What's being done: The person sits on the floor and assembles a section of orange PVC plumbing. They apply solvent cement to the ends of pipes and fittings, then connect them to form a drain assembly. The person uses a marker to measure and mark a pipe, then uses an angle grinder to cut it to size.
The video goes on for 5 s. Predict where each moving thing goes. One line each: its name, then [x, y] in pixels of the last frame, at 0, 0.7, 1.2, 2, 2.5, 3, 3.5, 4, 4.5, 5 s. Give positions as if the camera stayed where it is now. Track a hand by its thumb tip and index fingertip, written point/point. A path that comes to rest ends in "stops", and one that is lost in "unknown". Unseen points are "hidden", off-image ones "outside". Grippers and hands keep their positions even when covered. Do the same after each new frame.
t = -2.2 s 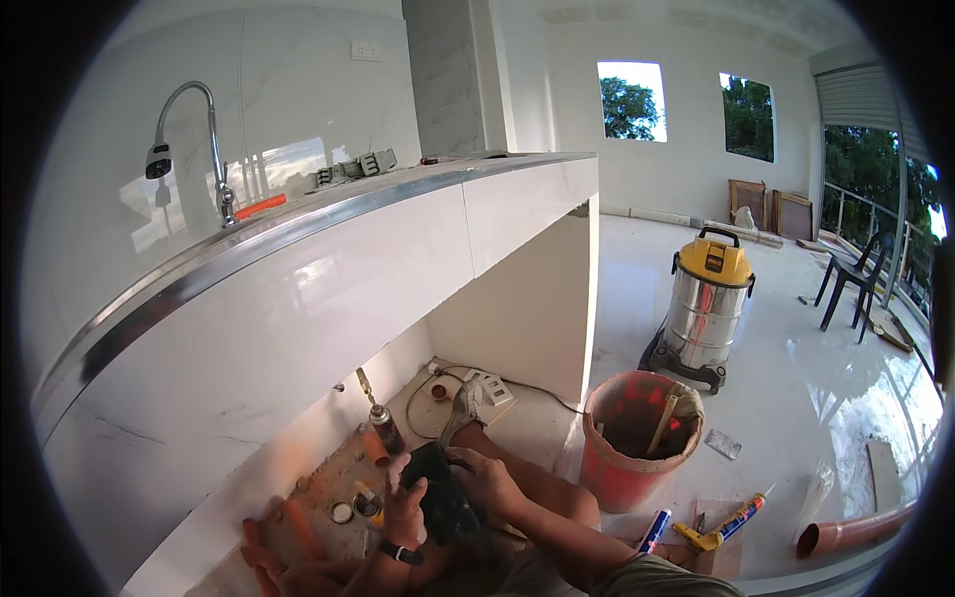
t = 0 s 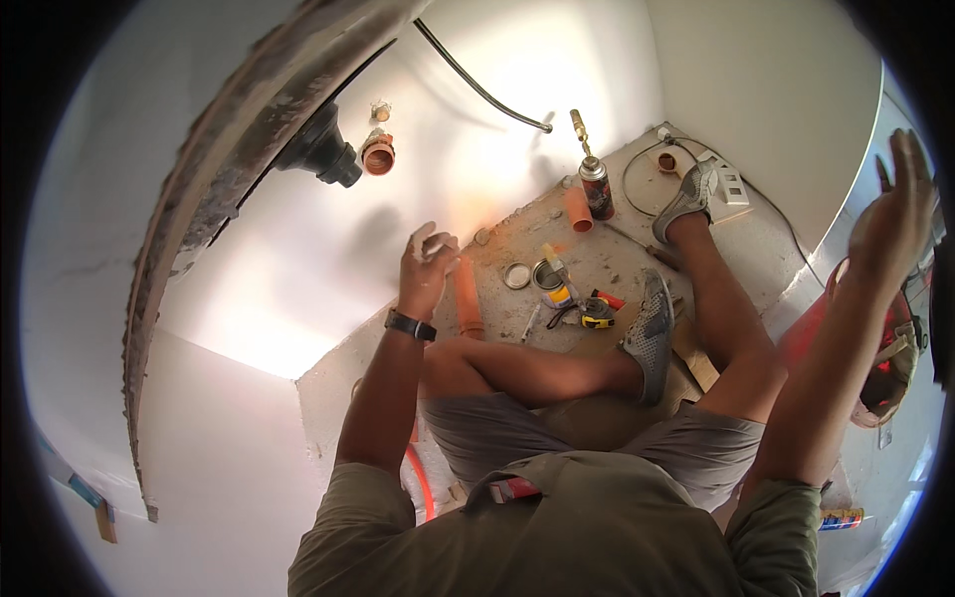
orange PVC U-trap with straight pipe: [467, 303] [467, 303] [467, 303] [471, 290] [535, 236] [484, 237] [412, 241] [420, 253] [440, 280] [453, 288]
orange PVC elbow fitting: [409, 320] [409, 320] [409, 320] [391, 271] [431, 218] [415, 202] [400, 186] [410, 202] [451, 239] [477, 243]
left hand: [452, 241]/[436, 226] [348, 158]/[375, 177] [387, 201]/[401, 220] [422, 300]/[400, 285] [466, 250]/[453, 237] [447, 228]/[457, 225] [394, 197]/[408, 201] [407, 204]/[417, 216] [446, 231]/[455, 243] [463, 224]/[475, 239]

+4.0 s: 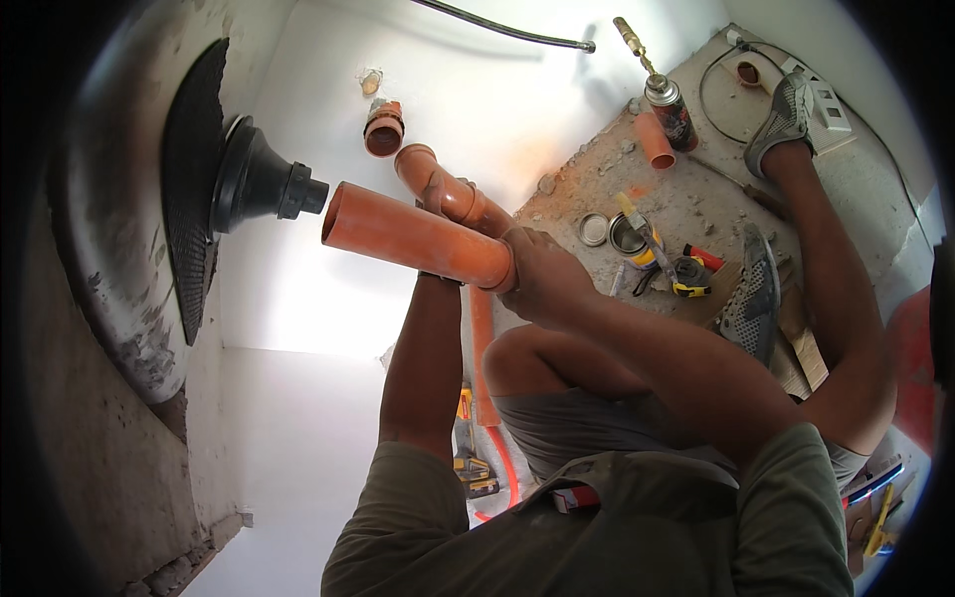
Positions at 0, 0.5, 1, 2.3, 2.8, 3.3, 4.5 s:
orange PVC U-trap with straight pipe: [451, 249] [485, 279] [501, 299] [502, 314] [502, 333] [495, 323] [521, 307]
orange PVC elbow fitting: [433, 179] [495, 214] [523, 225] [497, 211] [501, 219] [509, 224] [486, 206]
left hand: [432, 181]/[452, 188] [488, 203]/[505, 212] [500, 199]/[522, 211] [447, 187]/[483, 191] [475, 196]/[505, 199] [483, 205]/[509, 208] [478, 191]/[470, 178]
right hand: [498, 284]/[507, 246] [529, 319]/[529, 268] [543, 334]/[538, 284] [543, 337]/[538, 272] [538, 350]/[534, 280] [551, 353]/[538, 283] [569, 357]/[581, 275]

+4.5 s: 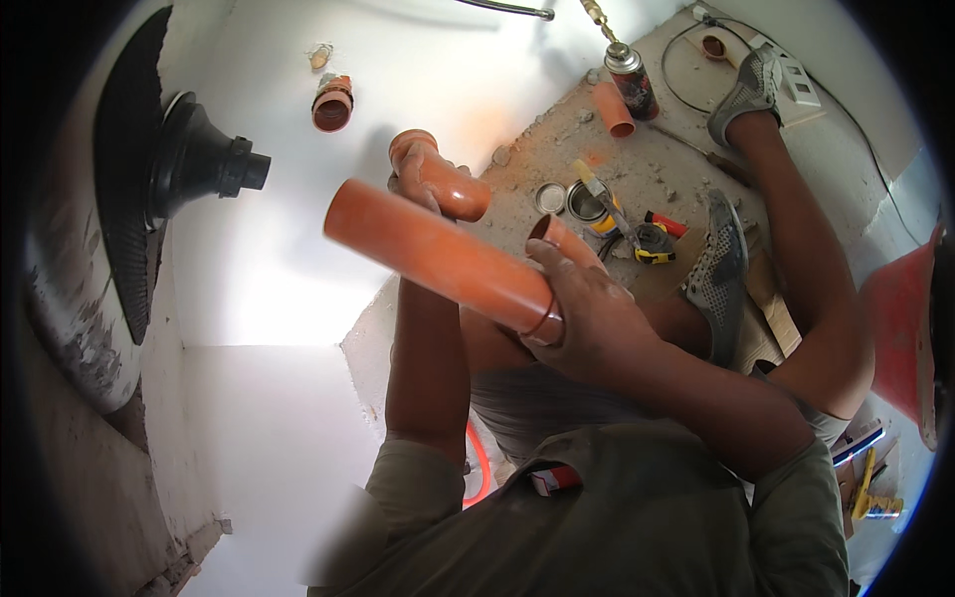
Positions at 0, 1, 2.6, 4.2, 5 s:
orange PVC U-trap with straight pipe: [477, 278] [650, 140] [730, 154] stops
orange PVC elbow fitting: [437, 176] [358, 140] [338, 134] [525, 222] [549, 214]
left hand: [429, 162]/[422, 150] [328, 104]/[341, 98] [338, 115]/[336, 122] [526, 230]/[520, 198] [544, 226]/[555, 195]
right hand: [531, 329]/[540, 242] [670, 219]/[684, 144] [761, 157]/[742, 125] [584, 170]/[596, 162] [616, 167]/[619, 173]

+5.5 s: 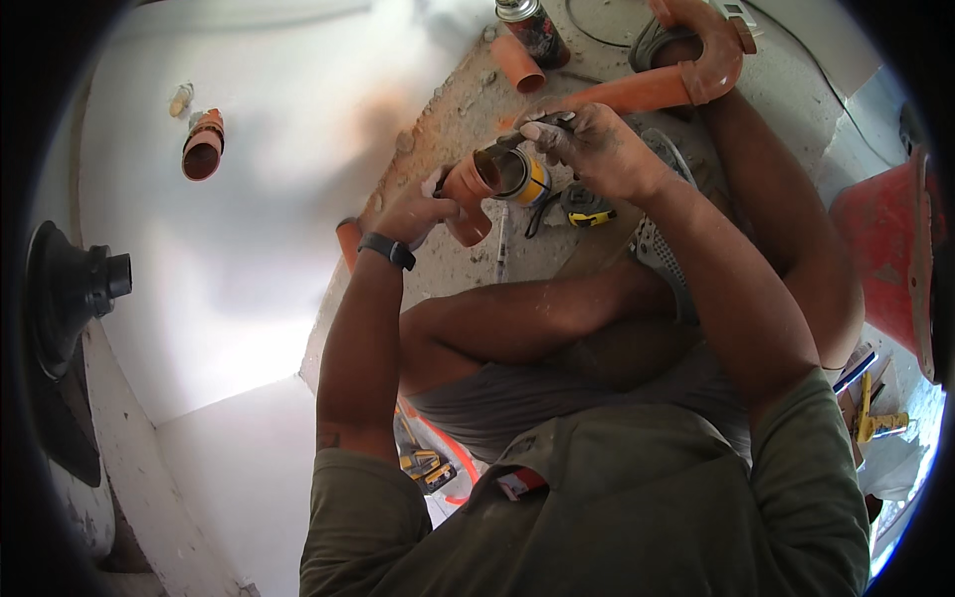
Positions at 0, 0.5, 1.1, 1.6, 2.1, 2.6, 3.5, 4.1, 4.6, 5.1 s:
orange PVC elbow fitting: [466, 197] [466, 192] [466, 190] [465, 184] [455, 164] [454, 168] [434, 206] [426, 225] [409, 229] [392, 240]
small glue brush: [516, 139] [534, 153] [534, 158] [530, 152] [522, 152] [520, 156] [517, 155] [540, 145] [281, 81] [226, 100]
left hand: [457, 210]/[467, 175] [461, 206]/[467, 168] [457, 205]/[460, 166] [460, 200]/[462, 159] [458, 189]/[440, 142] [456, 192]/[438, 148] [436, 205]/[423, 188] [422, 222]/[414, 205] [403, 228]/[400, 212] [382, 238]/[383, 231]
right hand: [528, 133]/[528, 138] [547, 117]/[554, 132] [574, 133]/[557, 129] [556, 120]/[553, 130] [566, 112]/[555, 122] [539, 134]/[533, 136] [517, 143]/[524, 136] [552, 125]/[557, 131] [321, 38]/[329, 47] [272, 66]/[280, 60]

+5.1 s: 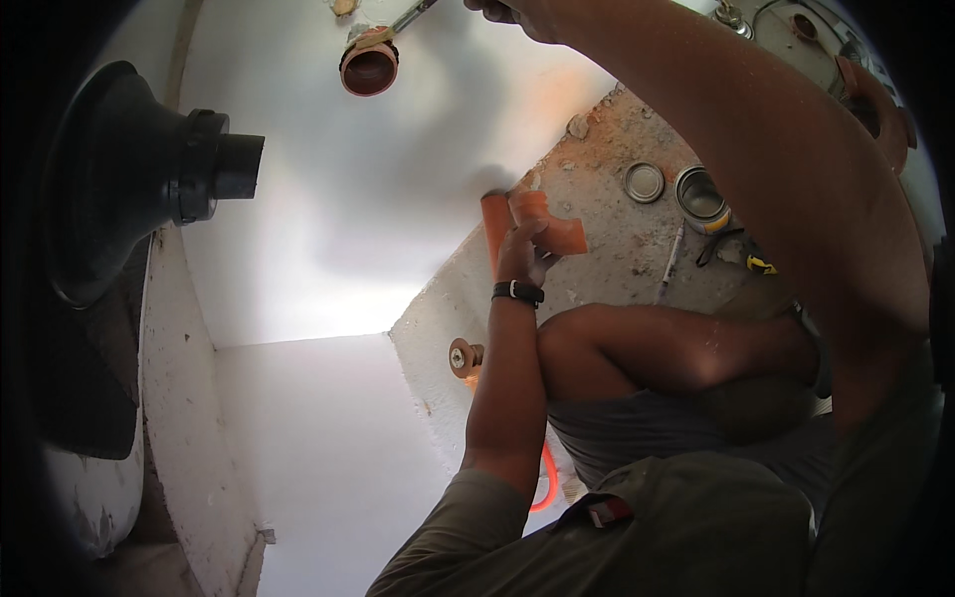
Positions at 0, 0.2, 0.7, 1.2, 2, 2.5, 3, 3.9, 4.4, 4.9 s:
small glue brush: [401, 21] [401, 23] [465, 55] [397, 27] [453, 53] [712, 167] [732, 174] [344, 47] [376, 66] [405, 86]
right hand: outside outside [517, 34]/[509, 46] outside [529, 56]/[527, 63] [711, 129]/[718, 127] [770, 147]/[763, 158] outside outside [475, 55]/[458, 71]

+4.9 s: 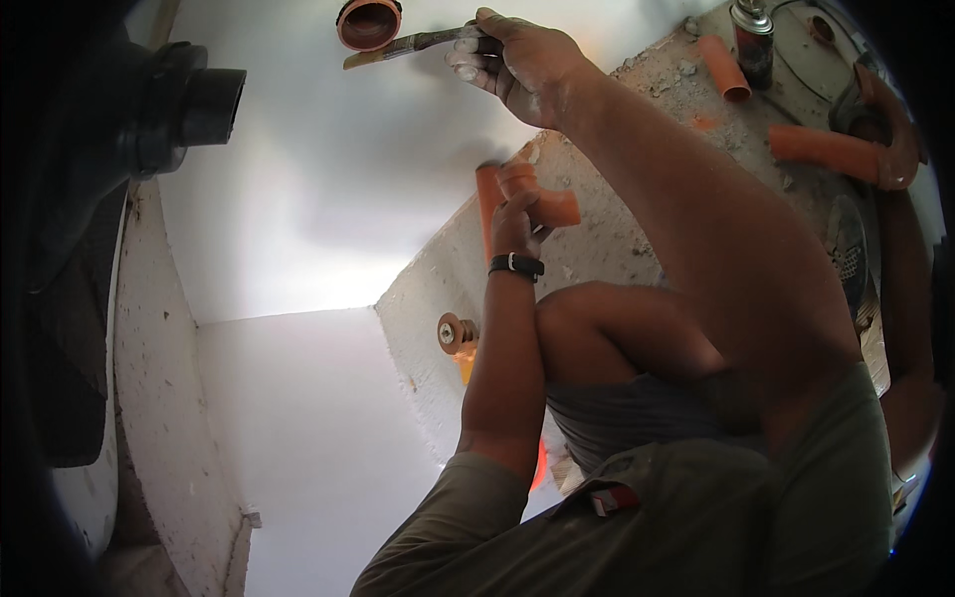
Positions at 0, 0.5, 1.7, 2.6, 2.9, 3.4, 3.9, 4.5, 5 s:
orange PVC elbow fitting: [537, 199] [539, 198] hidden [537, 200] [535, 200] [523, 194] [503, 173] [400, 80] [396, 59]
small glue brush: [407, 45] hidden [346, 63] [389, 3] outside [691, 154] [655, 190] [674, 205] [674, 205]
right hand: [486, 17]/[466, 32] outside [381, 165]/[371, 147] [462, 72]/[446, 57] outside [712, 187]/[701, 163] [659, 241]/[647, 217] [704, 276]/[695, 258] [731, 268]/[723, 241]

